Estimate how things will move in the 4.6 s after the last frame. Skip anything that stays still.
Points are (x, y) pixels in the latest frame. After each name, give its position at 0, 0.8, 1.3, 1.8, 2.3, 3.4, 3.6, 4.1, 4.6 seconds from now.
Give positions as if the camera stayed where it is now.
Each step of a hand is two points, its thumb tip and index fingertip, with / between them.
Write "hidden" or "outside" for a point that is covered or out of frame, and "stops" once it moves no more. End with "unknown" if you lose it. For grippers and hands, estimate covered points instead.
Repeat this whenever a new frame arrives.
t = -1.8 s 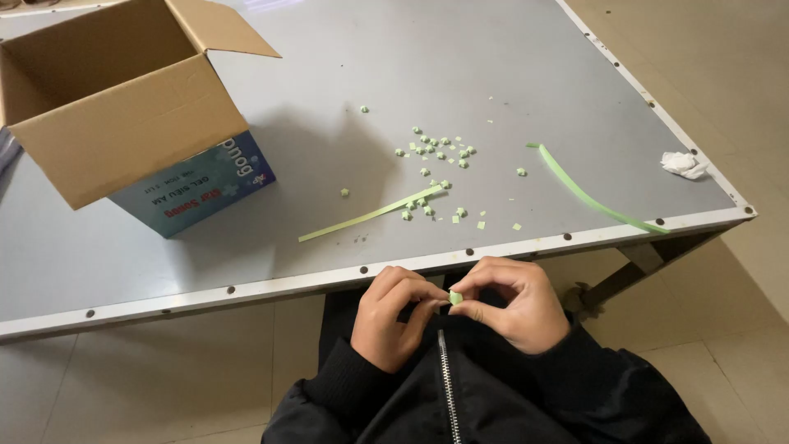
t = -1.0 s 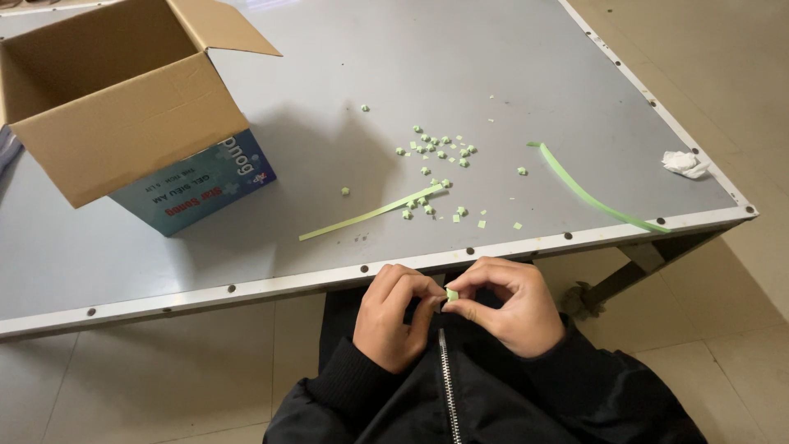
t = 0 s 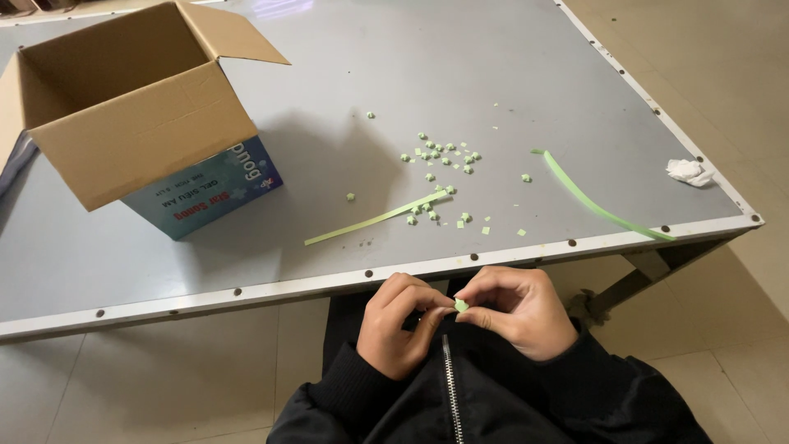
small green paper star: (461, 305) (465, 308) (464, 305) (460, 302) (457, 300) (512, 182) stops
light green paper strip: (377, 218) (377, 218) (377, 218) (377, 218) (377, 218) (435, 193) (461, 219) (511, 280) (479, 216)
left hand: (447, 301)/(448, 307) (449, 306)/(449, 309) (456, 306)/(453, 306) (448, 301)/(448, 304) (443, 296)/(446, 304) (421, 206)/(412, 211) (462, 226)/(454, 228) (456, 256)/(491, 245) (469, 258)/(457, 258)
right hand: (455, 315)/(459, 301) (464, 317)/(452, 295) (459, 316)/(461, 300) (454, 316)/(456, 299) (453, 315)/(453, 296) (488, 235)/(488, 219) (480, 236)/(470, 222) (479, 250)/(474, 253) (469, 253)/(466, 262)

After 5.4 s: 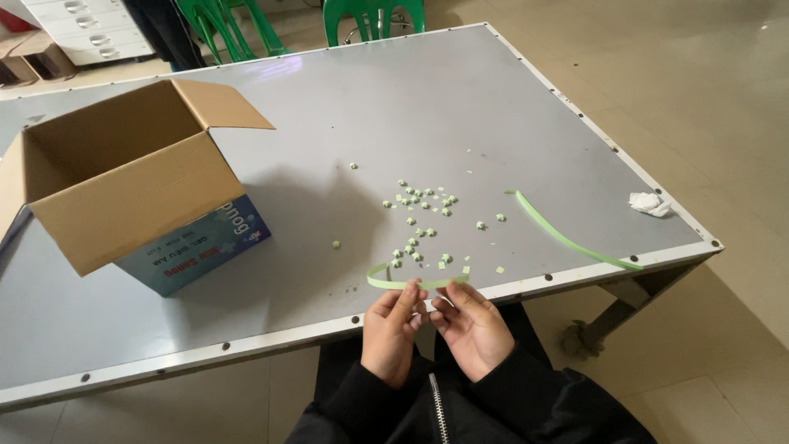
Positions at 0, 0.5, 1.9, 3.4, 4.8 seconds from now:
light green paper strip: (382, 282) (414, 277) (450, 298) (447, 299) (456, 292)
left hand: (412, 287)/(420, 289) (418, 291)/(427, 293) (433, 300)/(434, 306) (422, 296)/(420, 295) (429, 312)/(425, 327)
right hand: (450, 289)/(453, 286) (449, 294)/(443, 297) (438, 312)/(436, 311) (438, 307)/(443, 313) (437, 312)/(444, 315)

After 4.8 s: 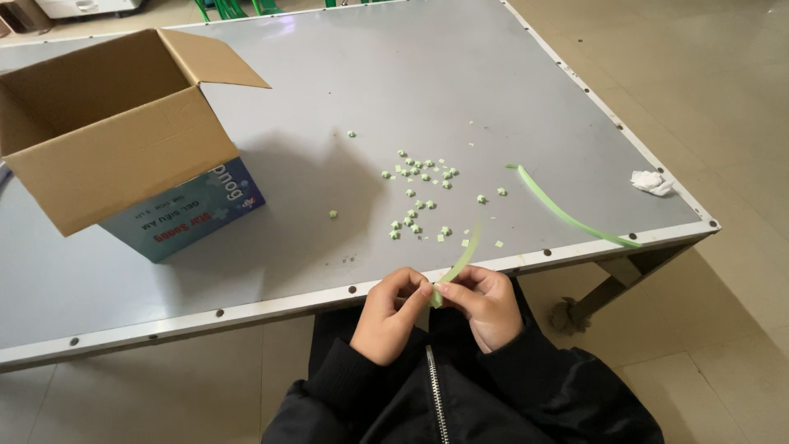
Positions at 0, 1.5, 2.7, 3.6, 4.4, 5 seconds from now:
light green paper strip: (460, 265) (411, 264) (422, 273) (417, 271) (415, 261) (417, 262)
left hand: (430, 285)/(426, 300) (415, 277)/(415, 289) (415, 281)/(420, 295) (421, 281)/(422, 294) (437, 298)/(438, 284) (428, 299)/(433, 280)
right hand: (437, 286)/(444, 289) (434, 299)/(427, 288) (434, 302)/(437, 294) (433, 309)/(424, 303) (436, 296)/(433, 292) (434, 299)/(428, 290)

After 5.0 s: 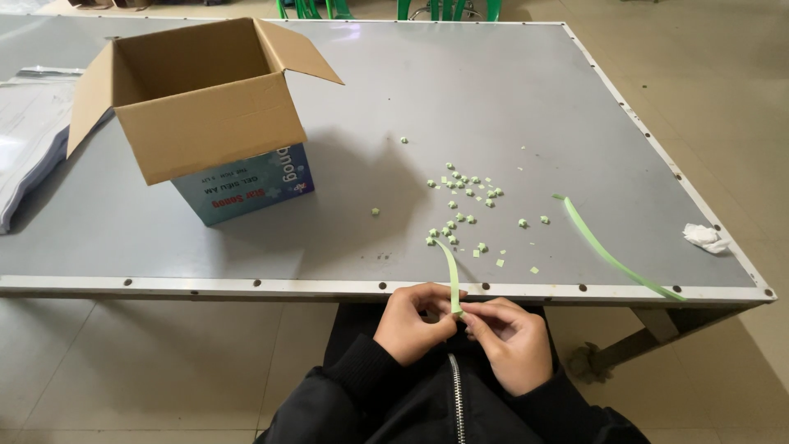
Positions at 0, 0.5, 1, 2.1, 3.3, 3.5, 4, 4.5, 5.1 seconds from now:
left hand: (459, 316)/(467, 298) (452, 300)/(467, 297) (451, 294)/(456, 306) (454, 298)/(456, 314) (450, 289)/(457, 303) (451, 287)/(457, 300) (451, 288)/(457, 302) (452, 291)/(459, 312) (460, 307)/(461, 311)

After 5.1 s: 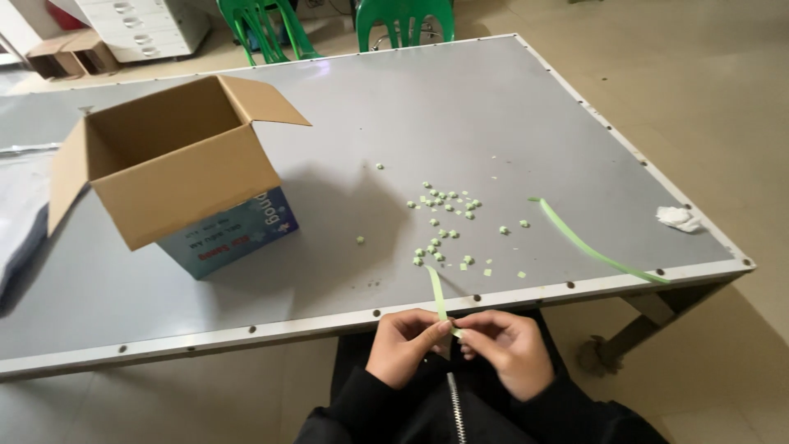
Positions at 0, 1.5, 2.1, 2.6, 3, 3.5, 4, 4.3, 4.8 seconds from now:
light green paper strip: (440, 300) (446, 313) (446, 307) (448, 304) (450, 321) (492, 392) (491, 385) (491, 380) (496, 390)
left hand: (449, 325)/(450, 328) (457, 335)/(457, 337) (458, 332)/(463, 331) (462, 335)/(463, 334) (456, 342)/(458, 342) (444, 321)/(449, 314) stops
right hand: (462, 333)/(456, 325) (466, 341)/(457, 329) (462, 336)/(463, 338) (462, 336)/(467, 341) (488, 321)/(468, 348) (454, 329)/(465, 323) (455, 327)/(452, 310) (455, 323)/(451, 321) (457, 324)/(451, 323)

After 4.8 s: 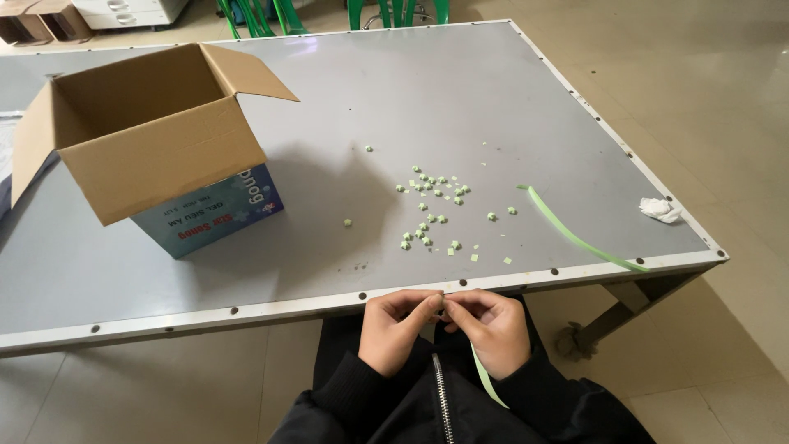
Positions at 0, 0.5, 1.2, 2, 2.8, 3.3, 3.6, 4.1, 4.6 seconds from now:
light green paper strip: (482, 369) (482, 371) (483, 375) (483, 369) (485, 369) (487, 369) (445, 306) stops
left hand: (439, 298)/(444, 297) (431, 295)/(435, 294) (437, 309)/(444, 302) (432, 296)/(438, 300) (443, 308)/(451, 295) (445, 315)/(443, 303) (441, 309)/(441, 299) (437, 307)/(440, 301) (435, 306)/(439, 299)
right hand: (445, 305)/(440, 304) (444, 303)/(440, 299) (442, 312)/(450, 313) (446, 306)/(444, 302) (449, 303)/(453, 300) stops

